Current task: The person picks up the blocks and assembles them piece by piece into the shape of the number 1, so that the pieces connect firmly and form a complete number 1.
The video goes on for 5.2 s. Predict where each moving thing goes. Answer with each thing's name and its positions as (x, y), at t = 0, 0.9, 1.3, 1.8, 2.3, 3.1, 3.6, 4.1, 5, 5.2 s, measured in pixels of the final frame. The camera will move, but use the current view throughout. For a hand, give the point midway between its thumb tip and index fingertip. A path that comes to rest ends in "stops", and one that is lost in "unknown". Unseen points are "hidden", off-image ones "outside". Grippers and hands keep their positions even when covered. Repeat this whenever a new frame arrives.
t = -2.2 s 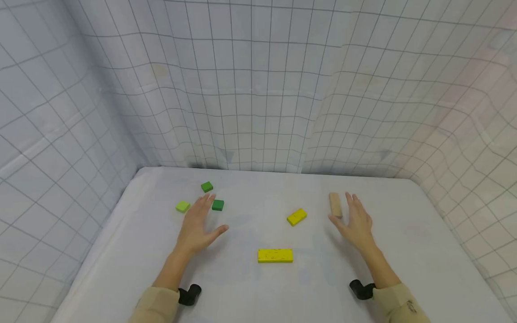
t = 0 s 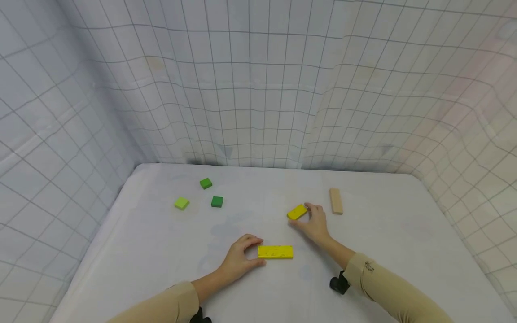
short yellow block: (297, 212) (296, 212) (292, 213) (285, 220) (279, 226) (276, 229) (276, 231) stops
right hand: (289, 213) (288, 213) (283, 215) (276, 221) (270, 227) stops

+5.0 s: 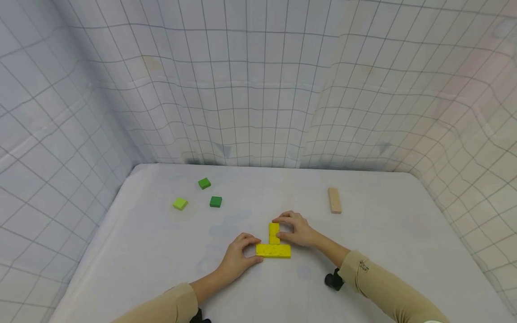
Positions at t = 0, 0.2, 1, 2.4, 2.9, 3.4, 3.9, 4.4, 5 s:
right hand: (266, 229) (266, 229) (266, 229) (266, 229) (270, 218) (302, 191) (322, 193) (325, 197) (325, 198)

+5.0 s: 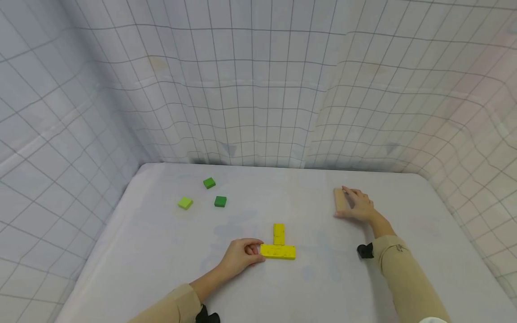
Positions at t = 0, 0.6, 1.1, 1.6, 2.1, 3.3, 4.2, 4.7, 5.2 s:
plain wooden block: (340, 201) (340, 201) (338, 201) (318, 198) (294, 205) (283, 207) (278, 208) stops
right hand: (331, 199) (330, 200) (329, 200) (310, 197) (284, 203) (275, 203) stops

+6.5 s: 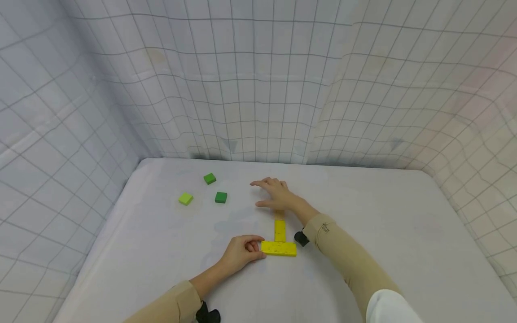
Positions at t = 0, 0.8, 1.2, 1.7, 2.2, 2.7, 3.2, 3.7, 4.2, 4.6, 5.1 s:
dark green square block: (221, 197) (221, 197) (221, 197) (227, 197) (240, 200) (240, 200) (242, 199) (240, 198) (240, 201) (253, 189) (279, 184)
right hand: (245, 194) (227, 198) (220, 201) (225, 201) (236, 203) (230, 201) (231, 200) (231, 198) (233, 199) (247, 189) (272, 183)

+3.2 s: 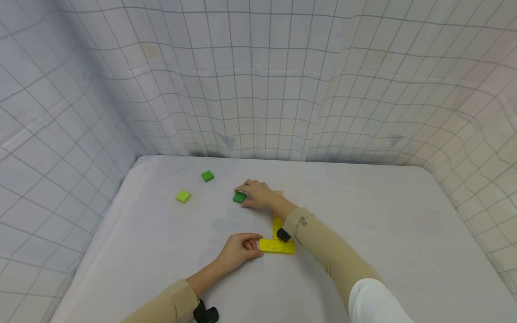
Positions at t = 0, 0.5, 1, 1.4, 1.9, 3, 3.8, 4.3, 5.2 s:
dark green square block: (240, 196) (238, 196) (238, 199) (252, 187) (277, 181) (279, 185) stops
right hand: (229, 198) (229, 196) (231, 197) (245, 187) (270, 180) (273, 184) stops

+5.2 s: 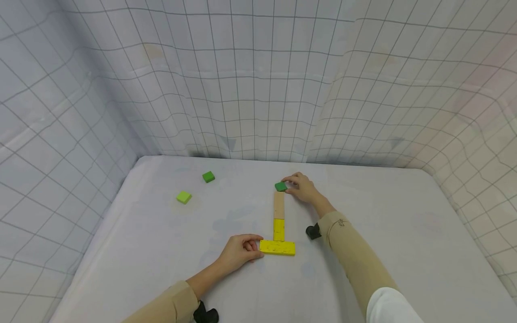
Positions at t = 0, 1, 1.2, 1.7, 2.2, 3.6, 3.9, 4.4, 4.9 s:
lime green square block: (184, 196) (184, 196) (184, 196) (184, 196) (184, 196) (184, 197) (184, 196) (193, 190) (225, 182)
left hand: (256, 247) (256, 247) (255, 247) (246, 244) (201, 199) (174, 197) (175, 197) (184, 191) (217, 183)

